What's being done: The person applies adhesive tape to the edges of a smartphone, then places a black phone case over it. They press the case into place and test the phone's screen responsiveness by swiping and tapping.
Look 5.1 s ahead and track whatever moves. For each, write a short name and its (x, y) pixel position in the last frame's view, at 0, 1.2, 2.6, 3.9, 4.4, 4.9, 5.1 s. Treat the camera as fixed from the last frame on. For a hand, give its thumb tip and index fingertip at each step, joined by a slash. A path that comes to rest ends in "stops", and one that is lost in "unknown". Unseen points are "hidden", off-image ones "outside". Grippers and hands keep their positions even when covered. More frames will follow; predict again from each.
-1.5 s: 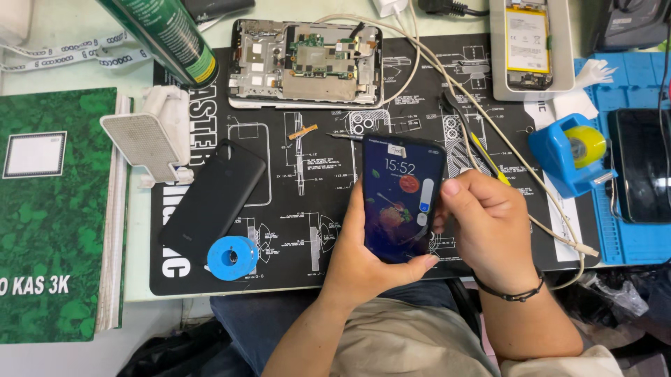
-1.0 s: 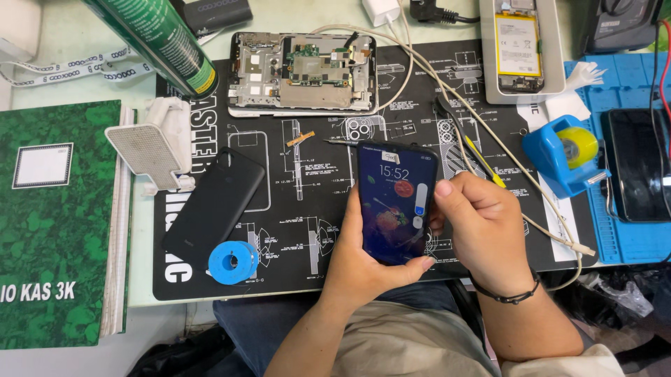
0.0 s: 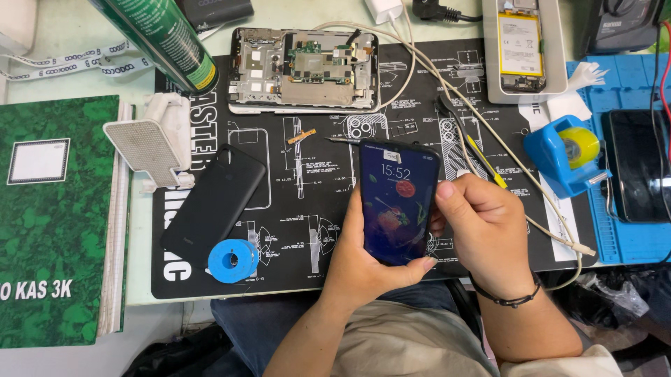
smartphone with small white sticker: (397, 203) (401, 200) (367, 214) (369, 215) (381, 227) stops
black phone back case: (213, 205) (213, 205) (214, 193) (205, 186) (297, 217) (293, 219) (289, 222)
left hand: (430, 264)/(385, 176) (430, 261)/(378, 170) (243, 226)/(194, 160) (199, 215)/(212, 167) (277, 225)/(306, 198) (267, 233)/(304, 201) (265, 236)/(299, 201)
right hand: (444, 188)/(439, 210) (446, 185)/(441, 206) (383, 258)/(377, 184) (381, 255)/(375, 182) (354, 189)/(344, 166) (311, 156)/(293, 148) (300, 156)/(289, 145)

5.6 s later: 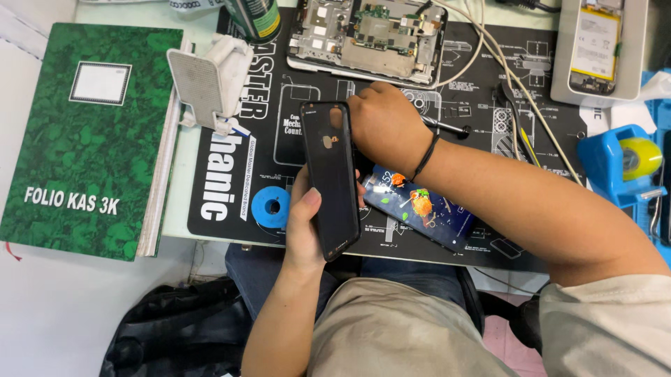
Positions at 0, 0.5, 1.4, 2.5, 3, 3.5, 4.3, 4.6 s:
black phone back case: (331, 178) (331, 182) (338, 183) (395, 186) (417, 200) (425, 202) stops
left hand: (313, 194)/(337, 160) (316, 195)/(333, 154) (334, 209)/(329, 153) (401, 223)/(378, 157) (424, 231)/(404, 164) (428, 234)/(417, 174) (425, 233)/(424, 181) (433, 239)/(426, 181)
right hand: (351, 126)/(348, 121) (380, 120)/(369, 120) (419, 176)/(416, 160) (453, 166)/(457, 151) (449, 173)/(452, 145) (447, 168)/(450, 142) (447, 175)/(447, 157) (450, 176)/(448, 157)

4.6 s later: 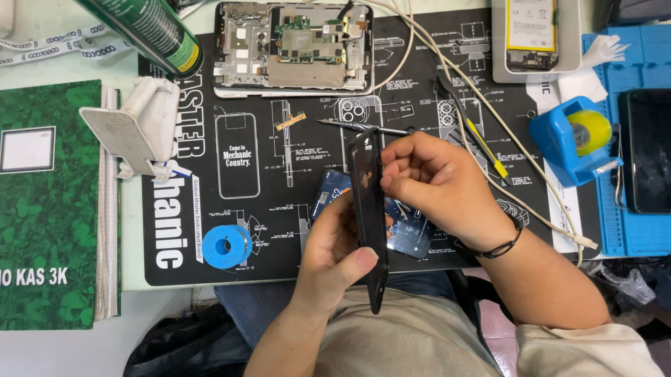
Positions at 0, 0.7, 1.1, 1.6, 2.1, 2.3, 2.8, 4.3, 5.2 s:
smartphone with small white sticker: (396, 221) (396, 221) (396, 221) (396, 221) (396, 221) (396, 221) (396, 221) (365, 210) (403, 183)
black phone back case: (369, 215) (378, 220) (382, 218) (387, 221) (362, 216) (363, 215) (370, 218) (283, 217) (338, 217)
left hand: (373, 254)/(367, 189) (388, 263)/(374, 193) (395, 261)/(375, 190) (398, 266)/(379, 193) (372, 255)/(355, 192) (374, 254)/(353, 191) (387, 259)/(362, 189) (293, 244)/(280, 197) (345, 238)/(329, 184)
right hand: (388, 182)/(384, 162) (390, 180)/(386, 166) (390, 186)/(385, 167) (389, 177)/(391, 171) (398, 163)/(395, 154) (386, 185)/(378, 165) (380, 199)/(371, 166) (367, 251)/(352, 182) (415, 210)/(388, 183)

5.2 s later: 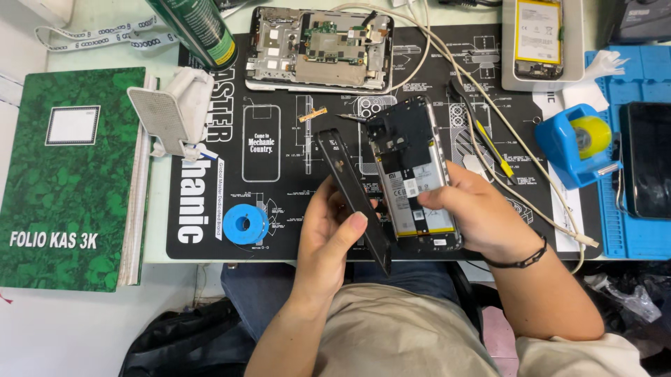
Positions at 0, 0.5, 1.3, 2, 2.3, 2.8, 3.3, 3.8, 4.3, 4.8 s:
smartphone with small white sticker: (414, 176) (412, 191) (403, 200) (396, 199) (398, 203) (383, 190) (400, 198) (398, 203) (399, 205) (404, 213)
black phone back case: (353, 199) (381, 207) (383, 202) (387, 200) (391, 204) (353, 190) (398, 164) (400, 170) (400, 172) (406, 190)
left hand: (361, 217)/(346, 171) (393, 227)/(375, 171) (397, 228)/(373, 167) (409, 244)/(381, 172) (409, 251)/(386, 176) (379, 198)/(386, 175) (386, 213)/(394, 195) (370, 182)/(384, 159) (373, 183)/(382, 166) (385, 199)/(391, 181)
right hand: (426, 198)/(400, 174) (415, 217)/(401, 198) (411, 209)/(389, 185) (411, 222)/(399, 175) (408, 230)/(399, 177) (387, 210)/(387, 173) (430, 179)/(437, 136) (422, 185)/(428, 160) (422, 188)/(430, 165) (405, 204)/(413, 182)

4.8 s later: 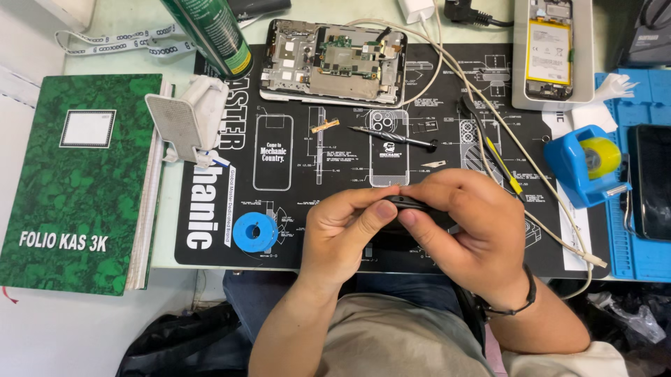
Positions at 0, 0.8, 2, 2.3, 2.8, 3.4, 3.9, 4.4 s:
smartphone with small white sticker: (404, 224) (410, 229) (413, 233) (414, 231) (412, 223) (392, 227) (381, 215) (385, 222)
black phone back case: (406, 202) (413, 212) (415, 220) (416, 218) (419, 208) hidden hidden hidden
left hand: (385, 210)/(391, 193) (394, 219)/(403, 204) (402, 228)/(408, 215) (401, 226)/(407, 213) (397, 231)/(395, 201) (378, 204)/(379, 180) (365, 195)/(365, 174) (373, 199)/(372, 179)
right hand: (404, 216)/(412, 194) (416, 218)/(432, 204) (420, 227)/(436, 217) (422, 223)/(435, 209) (434, 225)/(455, 201) (406, 210)/(445, 229) (398, 231)/(437, 247) (400, 230)/(437, 249)

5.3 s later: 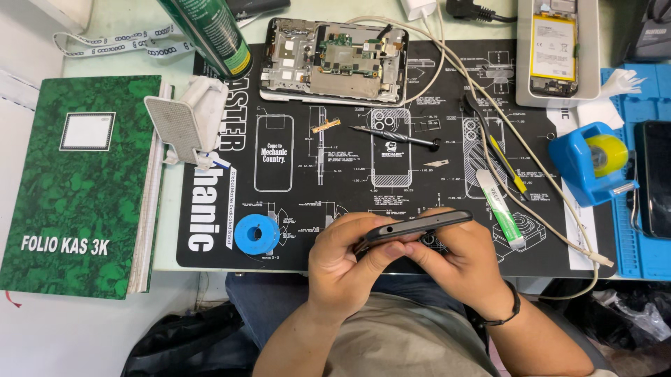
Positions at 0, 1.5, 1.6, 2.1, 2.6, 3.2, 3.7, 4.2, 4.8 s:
smartphone with small white sticker: (409, 230) (400, 202) (395, 197) (396, 199) (397, 199) (356, 196) (362, 201) (374, 208) (355, 202)
black phone back case: (412, 224) (384, 208) (368, 206) (361, 210) (356, 206) (375, 192) (384, 196) (402, 205) (376, 197)
left hand: (399, 248)/(386, 222) (400, 270)/(371, 173) (377, 245)/(360, 165) (356, 226)/(356, 172) (359, 231)/(365, 173) (367, 207)/(350, 185) (381, 221)/(359, 187) (392, 226)/(369, 187) (364, 208)/(348, 190)
right hand: (404, 247)/(410, 235) (431, 210)/(397, 211) (430, 207)/(396, 206) (425, 197)/(399, 203) (429, 202)/(400, 202) (385, 256)/(427, 259) (387, 248)/(423, 256) (392, 243)/(430, 252) (395, 261)/(425, 261)

